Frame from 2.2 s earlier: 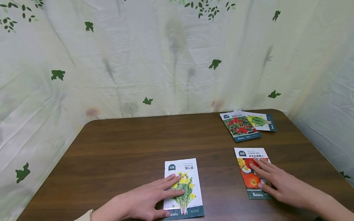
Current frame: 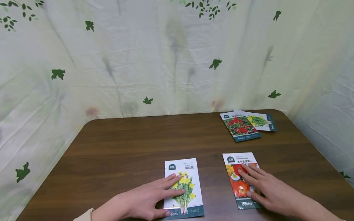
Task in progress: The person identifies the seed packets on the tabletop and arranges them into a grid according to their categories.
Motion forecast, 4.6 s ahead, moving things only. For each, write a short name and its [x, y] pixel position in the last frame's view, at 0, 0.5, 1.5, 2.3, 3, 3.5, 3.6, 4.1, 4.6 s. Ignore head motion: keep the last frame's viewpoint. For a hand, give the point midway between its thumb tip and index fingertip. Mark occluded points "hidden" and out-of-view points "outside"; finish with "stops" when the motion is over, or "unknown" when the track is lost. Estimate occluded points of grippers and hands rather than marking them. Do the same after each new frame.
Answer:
poppy seed packet with orange and white flowers: [244, 180] [243, 181] [238, 183] [235, 183] [230, 182] stops
right hand: [236, 184] [234, 185] [230, 187] [225, 187] [221, 187] [221, 187] [220, 187] [220, 187] [220, 180]

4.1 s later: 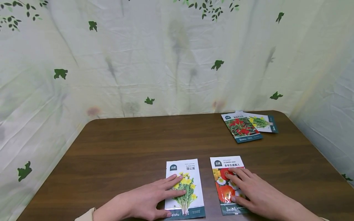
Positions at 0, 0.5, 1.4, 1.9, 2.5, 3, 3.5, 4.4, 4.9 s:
seed packet with red flowers on green foliage: [241, 127] [241, 127] [241, 127] [241, 127] [241, 127] [240, 128] [236, 128] [229, 130] [227, 131]
right hand: [221, 188] [221, 181] [226, 152] [229, 139] [228, 130] [228, 129] [224, 130] [217, 132] [215, 133]

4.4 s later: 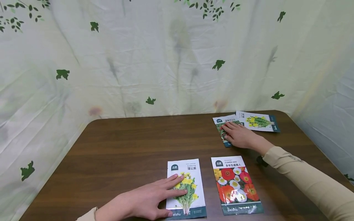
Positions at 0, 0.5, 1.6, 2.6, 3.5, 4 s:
seed packet with red flowers on green foliage: [230, 130] [228, 131] [225, 131] [223, 131] [216, 131] [211, 132]
right hand: [218, 132] [216, 132] [213, 132] [210, 132] [204, 133] [199, 134]

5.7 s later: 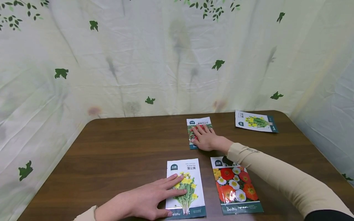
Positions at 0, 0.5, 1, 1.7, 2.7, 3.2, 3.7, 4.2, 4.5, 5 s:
seed packet with red flowers on green foliage: [200, 133] [197, 133] [194, 134] [190, 135] [187, 135] [186, 135] [185, 135] [183, 135] stops

